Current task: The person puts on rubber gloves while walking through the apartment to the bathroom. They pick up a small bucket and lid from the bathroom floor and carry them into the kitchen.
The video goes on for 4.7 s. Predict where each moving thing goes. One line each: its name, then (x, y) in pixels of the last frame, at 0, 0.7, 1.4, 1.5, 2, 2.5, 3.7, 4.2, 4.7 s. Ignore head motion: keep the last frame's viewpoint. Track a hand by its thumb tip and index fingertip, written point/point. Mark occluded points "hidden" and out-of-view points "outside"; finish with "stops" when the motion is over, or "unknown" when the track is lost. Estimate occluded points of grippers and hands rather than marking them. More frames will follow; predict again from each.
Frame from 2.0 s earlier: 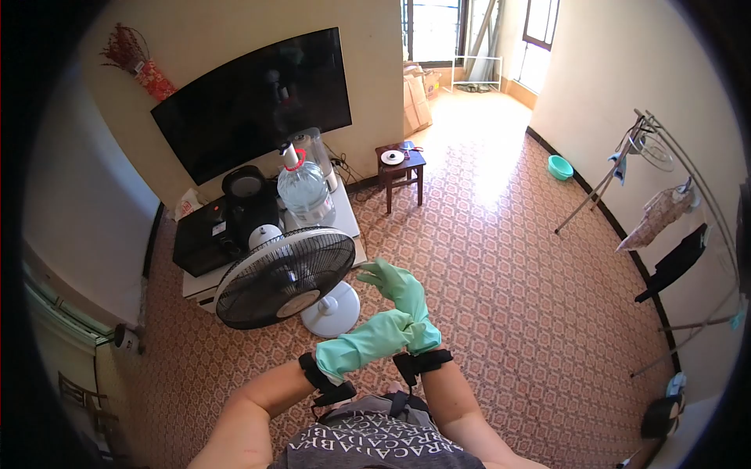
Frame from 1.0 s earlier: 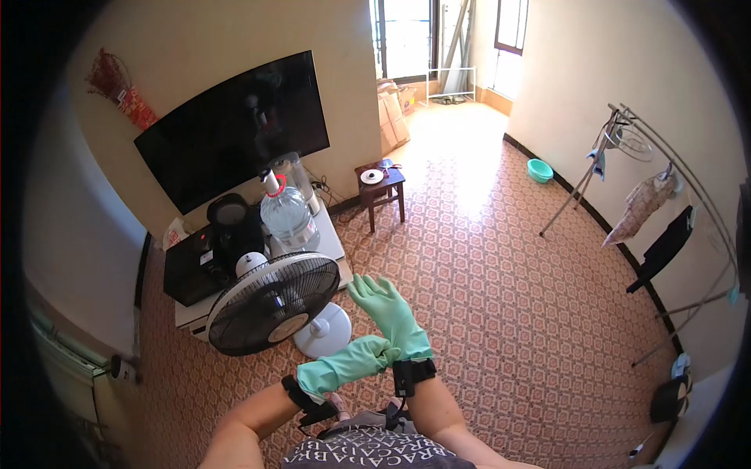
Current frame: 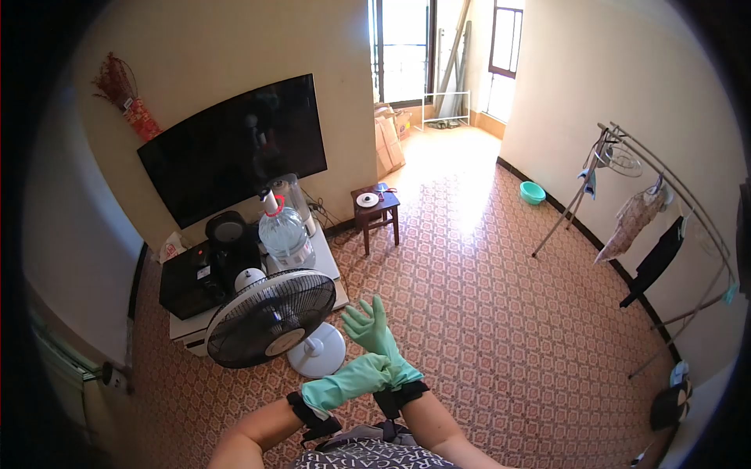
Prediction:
left hand: (399, 367)/(389, 376) (340, 371)/(342, 376) outside outside unknown
right hand: (375, 301)/(363, 298) (316, 315)/(309, 299) (138, 464)/(135, 455) unknown

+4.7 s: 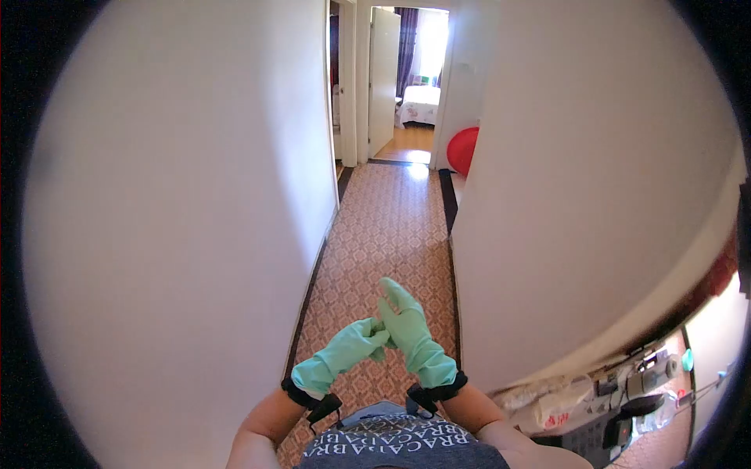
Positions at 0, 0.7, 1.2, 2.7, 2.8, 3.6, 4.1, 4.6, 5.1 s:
small red bucket: hidden hidden (488, 178) (488, 178) (488, 178) (488, 178) (488, 178) (486, 175) (487, 154)
red bucket lid: hidden hidden (490, 173) (490, 173) (490, 173) (490, 173) (490, 173) (489, 171) (493, 151)
left hand: (391, 331)/(394, 333) (418, 168)/(418, 167) (436, 127)/(435, 127) (472, 117)/(471, 119) (479, 115)/(478, 117) (496, 134)/(495, 135) (486, 162)/(483, 164) (490, 168)/(487, 171) (491, 146)/(487, 149)
right hand: (382, 298)/(388, 276) (414, 151)/(417, 154) (432, 121)/(430, 121) (502, 132)/(502, 133) (504, 132)/(503, 133) (539, 133)/(545, 135) (540, 140)/(544, 138) stops

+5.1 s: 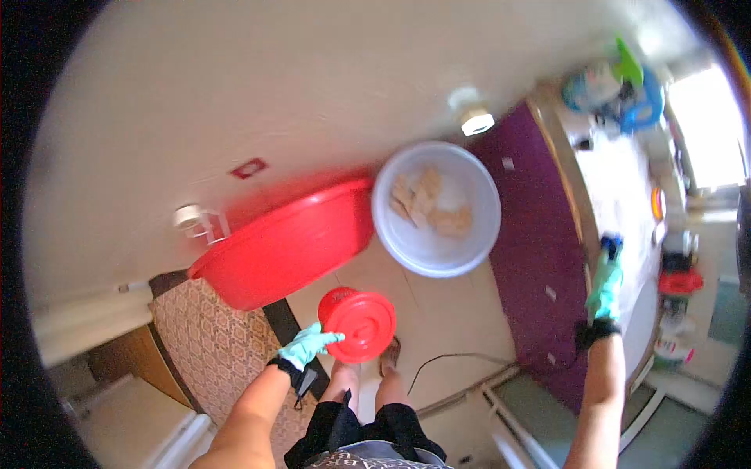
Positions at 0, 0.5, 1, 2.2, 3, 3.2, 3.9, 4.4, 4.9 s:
small red bucket: (343, 311) (266, 425) outside outside outside outside outside outside outside
red bucket lid: (360, 327) (257, 439) outside outside outside outside outside outside outside
blue cleaning cloth: (611, 245) (389, 402) outside outside outside outside outside outside outside
left hand: (342, 334)/(336, 331) (232, 464)/(252, 450) outside outside outside outside outside outside outside
right hand: (606, 243)/(614, 232) (388, 404)/(380, 397) outside outside outside outside outside outside outside

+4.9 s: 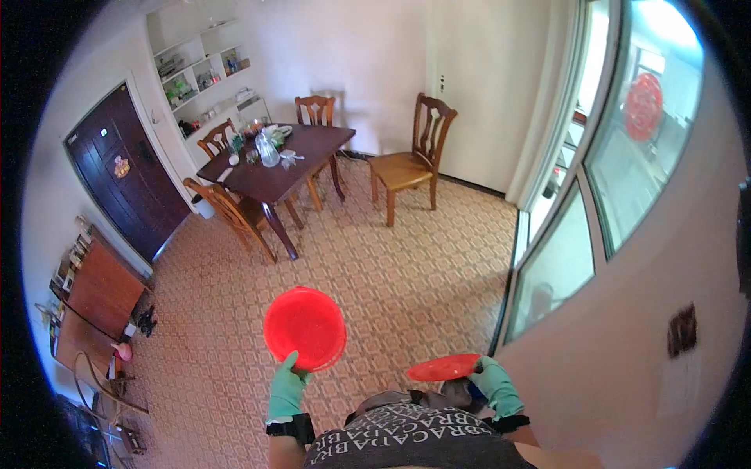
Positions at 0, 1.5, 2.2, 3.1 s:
small red bucket: (304, 329) (523, 146) (580, 145) (613, 134)
red bucket lid: (445, 367) (531, 117) (601, 155) (637, 153)
blue cleaning cloth: (468, 393) (523, 145) (575, 143) (610, 133)
left hand: (292, 350)/(295, 348) (514, 139)/(514, 145) (574, 140)/(572, 142) (609, 131)/(607, 133)
right hand: (469, 371)/(476, 363) (539, 127)/(542, 128) (600, 156)/(601, 161) (638, 155)/(640, 156)

